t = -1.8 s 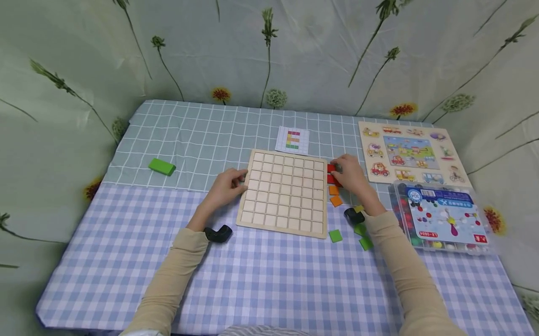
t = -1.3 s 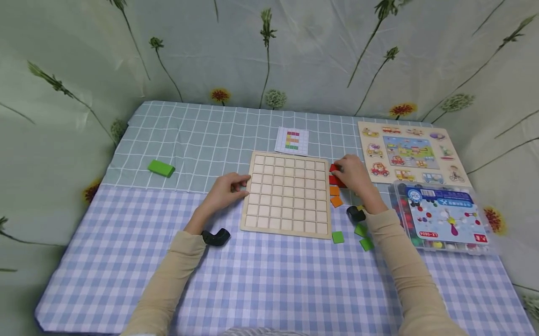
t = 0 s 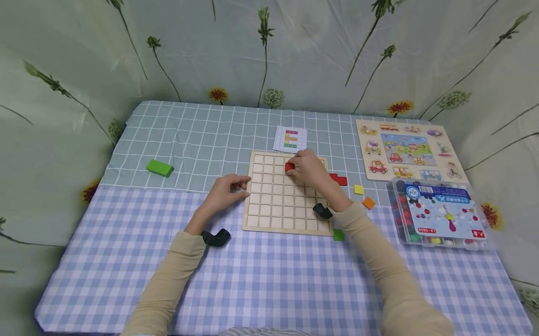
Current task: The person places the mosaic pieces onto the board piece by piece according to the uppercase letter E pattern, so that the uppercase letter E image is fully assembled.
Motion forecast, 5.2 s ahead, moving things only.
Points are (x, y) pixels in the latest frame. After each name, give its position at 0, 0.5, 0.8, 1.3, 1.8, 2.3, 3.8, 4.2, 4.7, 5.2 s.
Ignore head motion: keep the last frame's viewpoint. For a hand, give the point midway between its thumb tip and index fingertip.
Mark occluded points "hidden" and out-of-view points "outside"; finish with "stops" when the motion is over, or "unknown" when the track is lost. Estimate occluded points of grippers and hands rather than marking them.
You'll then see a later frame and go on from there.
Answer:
red square tile: (290, 167) (281, 169) stops
red square tile: (334, 176) (334, 176) (334, 176) (334, 176) (334, 177) (334, 178) (319, 172) (301, 169) (293, 170) (289, 169)
right hand: (285, 168) (278, 170) (275, 170) (283, 168) (317, 167) (333, 171) (318, 172) (300, 169) (290, 169) (285, 169)

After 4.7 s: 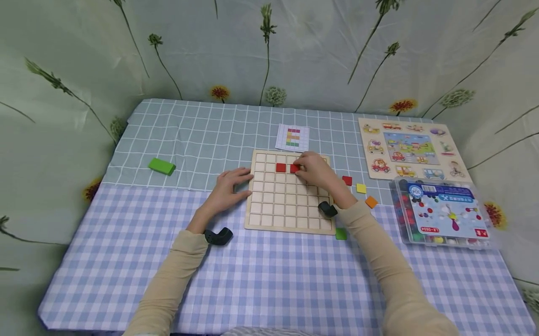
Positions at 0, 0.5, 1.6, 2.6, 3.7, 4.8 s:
red square tile: (347, 180) (347, 180) hidden (344, 176) (305, 169) (302, 169)
right hand: (292, 168) (287, 168) (338, 171) (342, 177) (302, 169) (326, 169)

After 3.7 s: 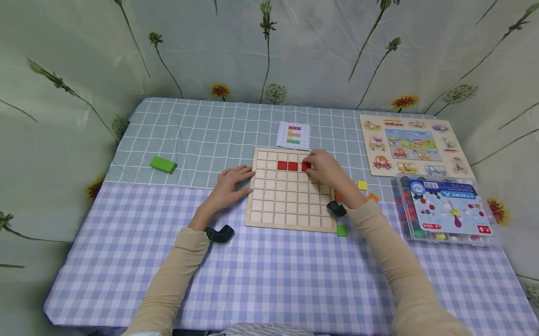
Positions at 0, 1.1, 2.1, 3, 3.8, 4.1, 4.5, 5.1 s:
yellow square tile: (362, 186) hidden (361, 184) (347, 177) (310, 173) (300, 175) (290, 175) (281, 174)
right hand: (302, 166) (326, 167) (359, 179) (346, 179) (309, 175) (299, 176) (289, 175) (278, 175)

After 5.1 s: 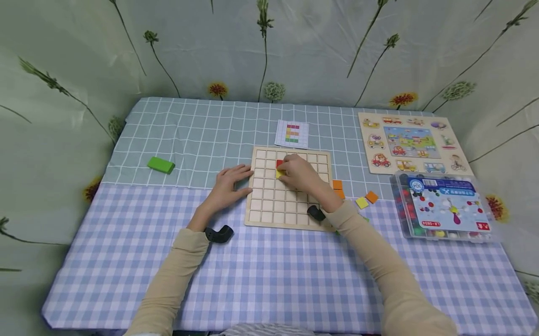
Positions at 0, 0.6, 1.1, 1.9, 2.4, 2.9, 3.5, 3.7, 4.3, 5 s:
orange square tile: (338, 185) (338, 185) (338, 185) (338, 185) (340, 182) (322, 182) (297, 180) (290, 181) (283, 184) (280, 184)
right hand: (277, 174) (307, 174) (331, 177) (337, 185) (340, 183) (321, 183) (295, 181) (289, 181) stops

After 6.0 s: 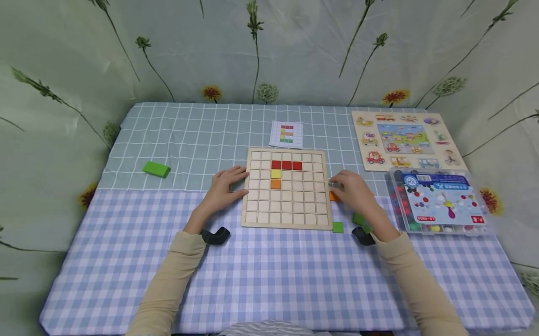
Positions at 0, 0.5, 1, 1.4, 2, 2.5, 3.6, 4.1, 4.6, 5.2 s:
orange square tile: (334, 197) (333, 196) (335, 195) (325, 186) (298, 183) (290, 183) stops
right hand: (328, 186) (332, 192) (333, 196) (323, 187) (297, 183) (287, 183) (310, 183) (346, 185) (361, 187) (363, 194)

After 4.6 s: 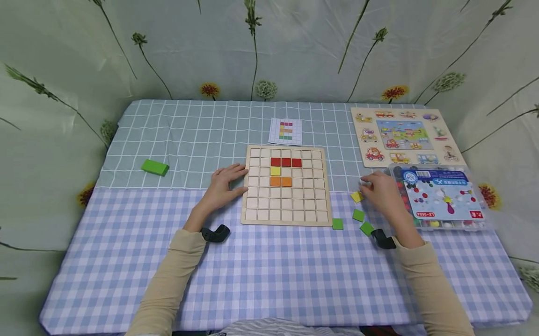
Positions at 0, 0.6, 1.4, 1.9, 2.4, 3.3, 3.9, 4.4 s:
orange square tile: hidden (365, 189) (330, 181) (308, 182) (299, 183) stops
right hand: (361, 184) (362, 190) (328, 180) (304, 182) (295, 182) (317, 182) (349, 187) (354, 191)

